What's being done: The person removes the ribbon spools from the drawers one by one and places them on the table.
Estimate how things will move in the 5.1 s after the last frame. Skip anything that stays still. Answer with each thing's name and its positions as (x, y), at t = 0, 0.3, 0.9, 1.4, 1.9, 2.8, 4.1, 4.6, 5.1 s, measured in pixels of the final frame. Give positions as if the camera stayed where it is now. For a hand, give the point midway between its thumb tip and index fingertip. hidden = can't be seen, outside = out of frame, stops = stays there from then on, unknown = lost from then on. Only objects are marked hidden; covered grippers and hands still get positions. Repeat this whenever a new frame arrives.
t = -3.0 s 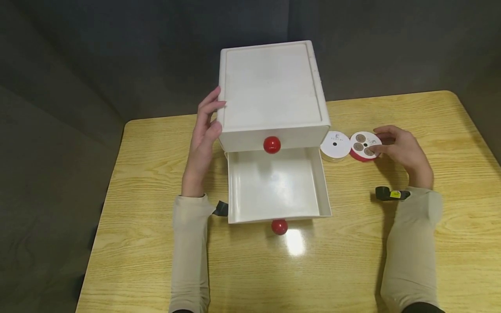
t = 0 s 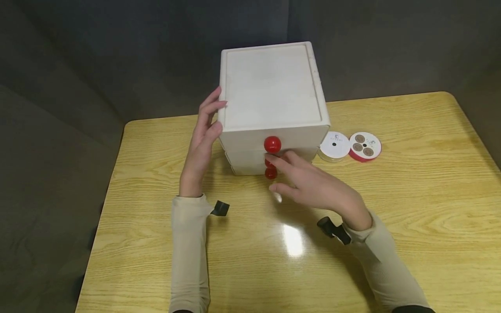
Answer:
green ribbon spool: hidden hidden hidden hidden hidden (288, 177) (282, 177) (273, 186) (269, 190)
white drawer with red knob: (270, 170) (270, 170) (270, 170) (270, 170) (272, 175) (275, 191) stops
right hand: (268, 172) (268, 179) (268, 182) (269, 184) (268, 195) (276, 237) (276, 182) (279, 185) (270, 189)

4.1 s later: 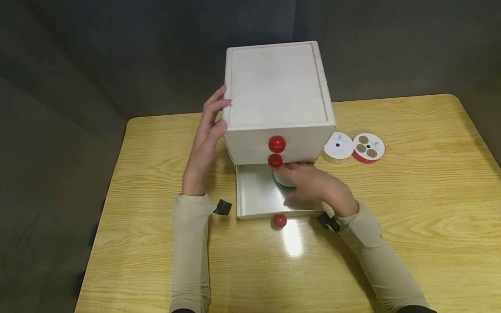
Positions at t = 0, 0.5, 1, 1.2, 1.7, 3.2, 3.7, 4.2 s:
green ribbon spool: (285, 177) (275, 186) (271, 189) (270, 192) (266, 198) (267, 198) (289, 195) (363, 140)
right hand: (279, 182) (281, 185) (272, 189) (272, 191) (268, 195) (262, 192) (284, 191) (363, 132)

